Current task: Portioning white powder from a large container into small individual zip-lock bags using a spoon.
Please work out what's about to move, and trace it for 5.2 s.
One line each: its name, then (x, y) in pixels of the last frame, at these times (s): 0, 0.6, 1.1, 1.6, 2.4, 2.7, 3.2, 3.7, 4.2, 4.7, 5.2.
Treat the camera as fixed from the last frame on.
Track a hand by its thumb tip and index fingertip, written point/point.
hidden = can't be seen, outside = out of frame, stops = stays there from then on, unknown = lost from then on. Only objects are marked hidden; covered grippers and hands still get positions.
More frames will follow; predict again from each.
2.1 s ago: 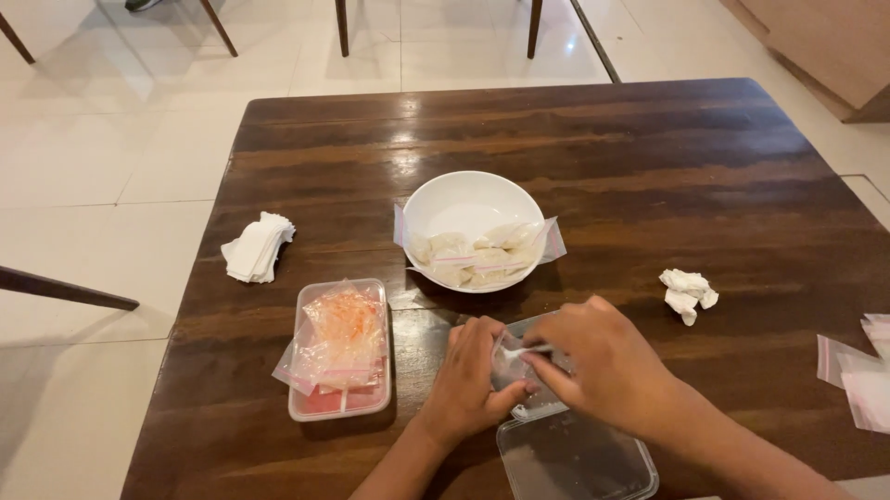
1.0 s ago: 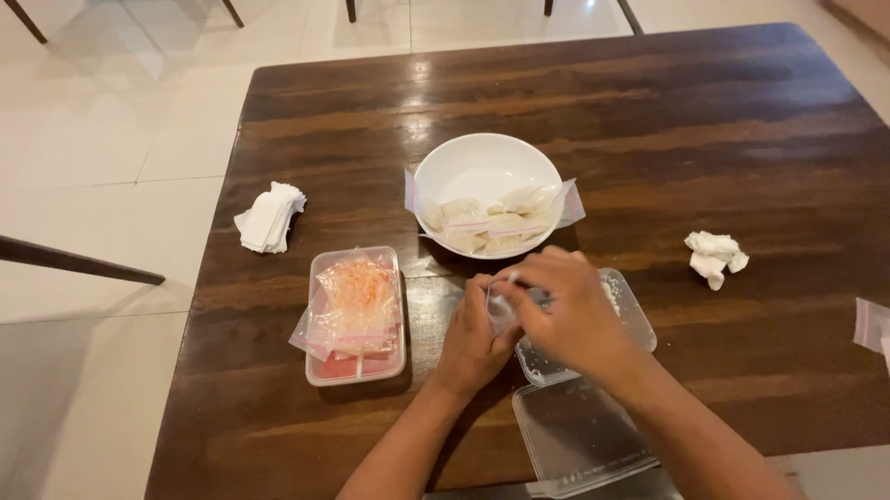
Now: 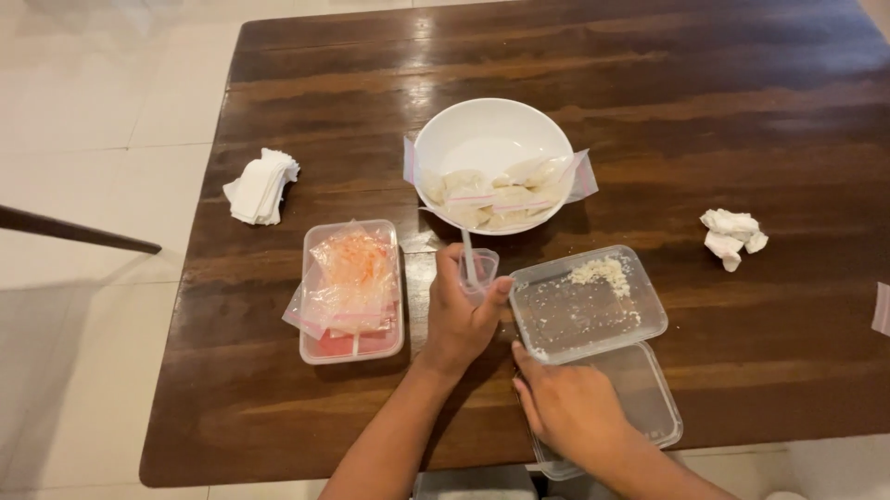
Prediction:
white plastic spoon: (470, 261) (479, 261) (476, 261) (479, 259) (477, 263) (480, 262) (477, 261) (484, 265) (500, 276) (514, 276) (553, 276)
small zip-lock bag: (480, 272) (485, 274) (482, 275) (485, 275) (483, 277) (485, 276) (484, 275) (493, 281) (503, 294) (505, 299) (507, 300)
left hand: (507, 280)/(480, 260) (515, 285)/(485, 261) (517, 285)/(481, 268) (515, 287)/(485, 262) (515, 288)/(482, 265) (516, 288)/(485, 262) (514, 288)/(482, 259) (528, 297)/(491, 275) (537, 302)/(509, 279) (536, 304)/(507, 281) (542, 315)/(504, 280)
right hand: (516, 385)/(518, 345) (503, 370)/(508, 333) (581, 305)/(596, 287) (520, 384)/(520, 335) (574, 323)/(584, 305) (522, 409)/(517, 369) (516, 394)/(520, 357) (587, 301)/(618, 258) (501, 292)/(484, 268) (505, 278)/(489, 279) (587, 260)/(562, 258)

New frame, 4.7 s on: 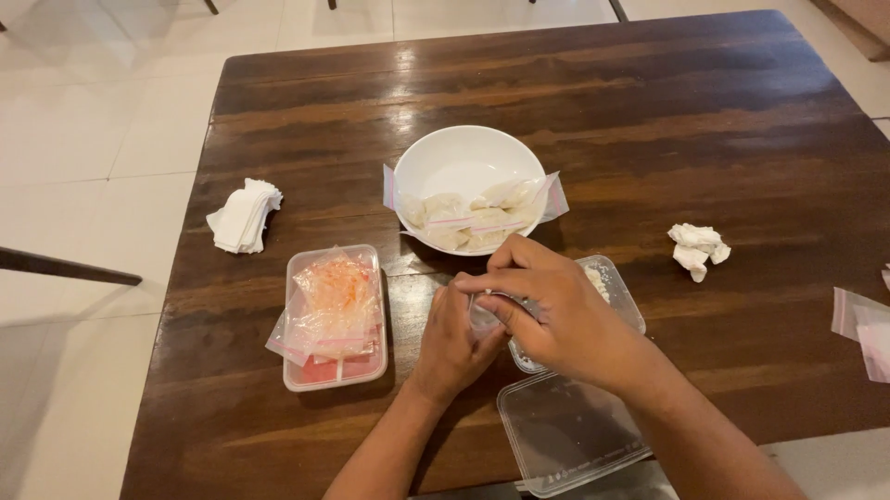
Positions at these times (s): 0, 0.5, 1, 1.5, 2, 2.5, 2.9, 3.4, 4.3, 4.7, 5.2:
white plastic spoon: (487, 294) (523, 294) (641, 305) (591, 316) (548, 340) (624, 340) (639, 344) (552, 326) (541, 293) (540, 309) (559, 304)
small zip-lock bag: (484, 317) (486, 318) (485, 317) (482, 317) (473, 315) (463, 307) (409, 335) (486, 269) (486, 328) (486, 313) (470, 312)
clear plastic powder container: (581, 310) (581, 310) (581, 310) (581, 310) (581, 310) (542, 306) (510, 339) (528, 358) (551, 324) (540, 334) (545, 321)
left hand: (514, 320)/(485, 299) (519, 331)/(482, 299) (523, 332)/(479, 307) (493, 318)/(481, 313) (477, 310)/(471, 310) (474, 321)/(456, 309) (428, 341)/(417, 326) (477, 290)/(484, 267) (487, 341)/(481, 331) (487, 326)/(479, 317) (476, 321)/(467, 305)
right hand: (478, 297)/(464, 298) (553, 277)/(532, 276) (709, 321)/(692, 315) (640, 353)/(628, 337) (598, 365)/(579, 353) (699, 351)/(675, 349) (723, 356)/(693, 351) (616, 310)/(593, 313) (568, 324)/(552, 306) (577, 338)/(557, 325) (596, 340)/(584, 324)

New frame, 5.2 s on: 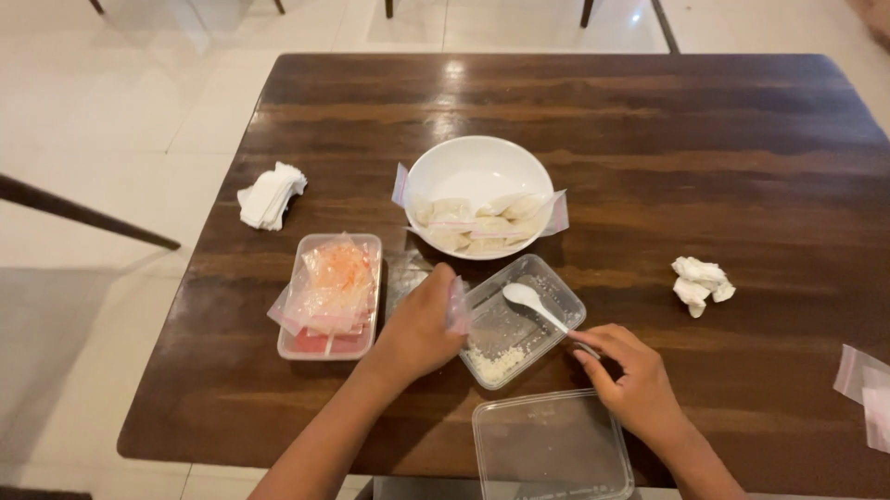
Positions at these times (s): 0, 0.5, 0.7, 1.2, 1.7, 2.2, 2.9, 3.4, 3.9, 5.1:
white plastic spoon: (545, 312) (541, 311) (541, 311) (541, 311) (577, 324) (541, 305) (557, 337) (571, 336) (532, 340) (539, 333)
small zip-lock bag: (458, 308) (471, 348) (451, 338) (449, 339) (480, 326) (473, 326) (476, 328) (482, 334) (482, 334) (455, 311)
clear plastic powder container: (517, 321) (499, 311) (499, 309) (503, 310) (538, 313) stops
clear plastic lid: (552, 449) (552, 449) (551, 452) (544, 406) (546, 412) stops
left hand: (462, 317)/(456, 301) (511, 392)/(448, 312) (496, 374)/(439, 325) (490, 381)/(437, 288) (510, 376)/(478, 283) (506, 376)/(476, 277) (507, 377)/(474, 298) (509, 384)/(470, 319) (509, 376)/(476, 319) (494, 334)/(461, 296)
right hand: (578, 353)/(569, 336) (579, 360)/(591, 320) (531, 448)/(546, 402) (524, 408)/(532, 398) (592, 362)/(593, 336) (578, 336)/(564, 313) (613, 370)/(584, 344) (607, 337)/(637, 357) (567, 336)/(593, 352) (587, 333)/(578, 347)

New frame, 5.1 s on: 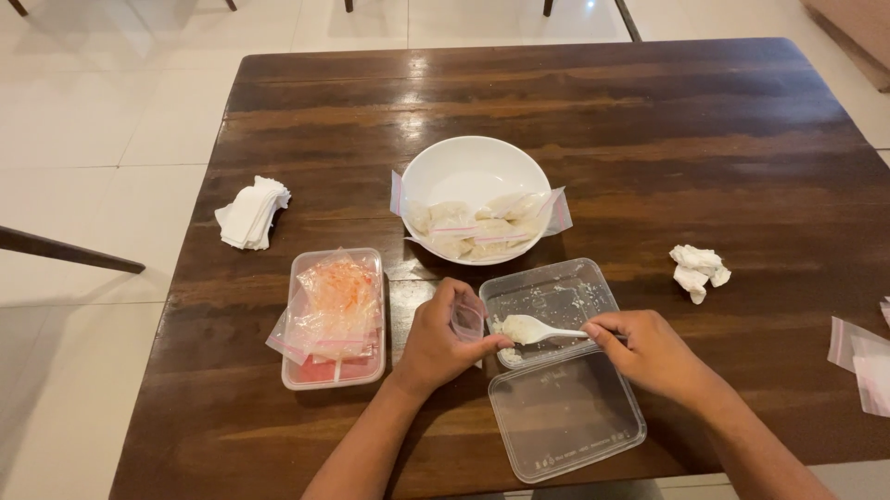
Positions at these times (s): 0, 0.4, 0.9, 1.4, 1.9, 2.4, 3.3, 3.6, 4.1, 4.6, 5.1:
white plastic spoon: (548, 332) (560, 323) (548, 309) (533, 312) (530, 314) (529, 318) (511, 328) (500, 318) (483, 327) (573, 309) (542, 314)
small zip-lock bag: (467, 319) (464, 315) (474, 319) (480, 324) (482, 325) (483, 326) (484, 331) (479, 326) (474, 322) stops
left hand: (511, 341)/(470, 303) (507, 332)/(477, 287) (512, 340)/(483, 277) (517, 348)/(479, 265) (517, 349)/(477, 263) (517, 350)/(479, 265) (520, 352)/(483, 267) (514, 339)/(475, 265) (510, 336)/(478, 293) (507, 331)/(474, 314) (500, 337)/(478, 302)
right hand: (596, 328)/(587, 343) (606, 323)/(591, 330) (602, 309)/(587, 321) (586, 308)/(571, 320) (580, 311)/(570, 326) (578, 312)/(572, 332) (541, 324)/(566, 344) (495, 325)/(494, 322) (498, 326)/(482, 318) (640, 306)/(615, 302) (581, 352)/(563, 331)

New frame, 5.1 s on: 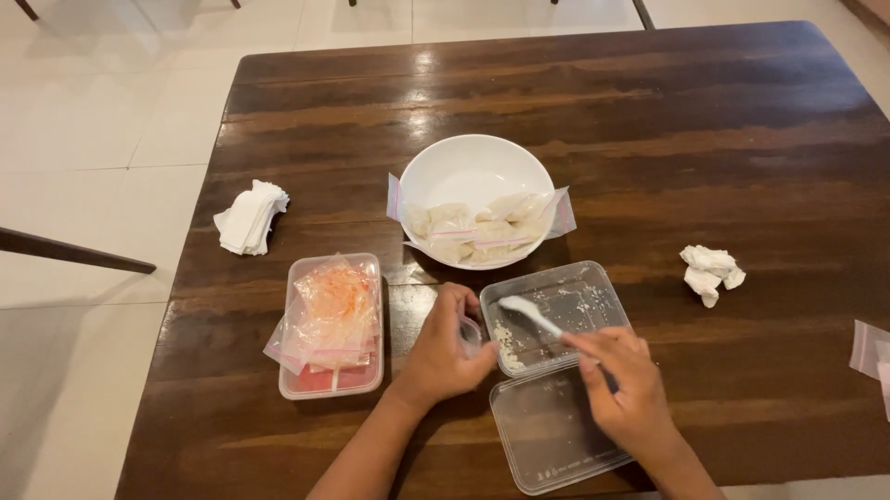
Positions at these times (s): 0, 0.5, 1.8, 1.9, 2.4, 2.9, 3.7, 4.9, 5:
white plastic spoon: (542, 321) (547, 367) (556, 359) (562, 359) (549, 353) (553, 369) (540, 324) (531, 353) (516, 358)
small zip-lock bag: (470, 333) (488, 344) (494, 354) (494, 354) (498, 363) (494, 356) (485, 341) (473, 337) (478, 339)
left hand: (500, 345)/(477, 309) (529, 401)/(484, 286) (526, 398)/(491, 328) (527, 397)/(491, 327) (527, 396)/(493, 329) (529, 392)/(493, 300) (527, 368)/(484, 283) (522, 369)/(467, 282) (522, 369)/(469, 283)
right hand: (583, 361)/(565, 338) (599, 403)/(579, 386) (619, 379)/(598, 369) (624, 382)/(606, 369) (594, 356)/(580, 359) (600, 379)/(588, 374) (591, 337)/(571, 339) (591, 376)/(572, 366) (568, 381)/(550, 369)

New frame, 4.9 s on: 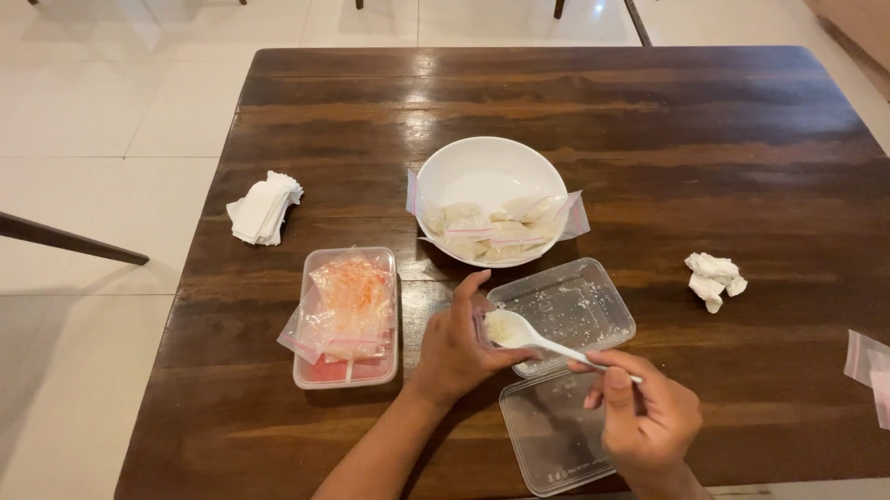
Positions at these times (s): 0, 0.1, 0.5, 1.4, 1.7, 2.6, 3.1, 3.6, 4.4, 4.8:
white plastic spoon: (551, 346) (536, 350) (521, 356) (536, 321) (544, 346) (564, 366) (607, 350) (581, 337) (611, 326) (624, 346)
small zip-lock bag: (489, 331) (494, 333) (493, 330) (501, 334) (504, 335) (509, 352) stops
left hand: (538, 364)/(485, 276) (537, 364)/(486, 278) (535, 355)/(493, 280) (545, 383)/(497, 283) (544, 380)/(495, 274) (542, 388)/(506, 300) (542, 390)/(509, 290) (542, 388)/(509, 287) (543, 389)/(511, 293) (543, 390)/(511, 298)
right hand: (611, 369)/(591, 359) (588, 373)/(569, 362) (559, 373)/(537, 363) (563, 362)/(549, 341) (588, 382)/(567, 370) (618, 393)/(597, 382) (644, 392)/(632, 376) (619, 377)/(606, 363) (647, 372)/(630, 358) (659, 363)/(645, 359)

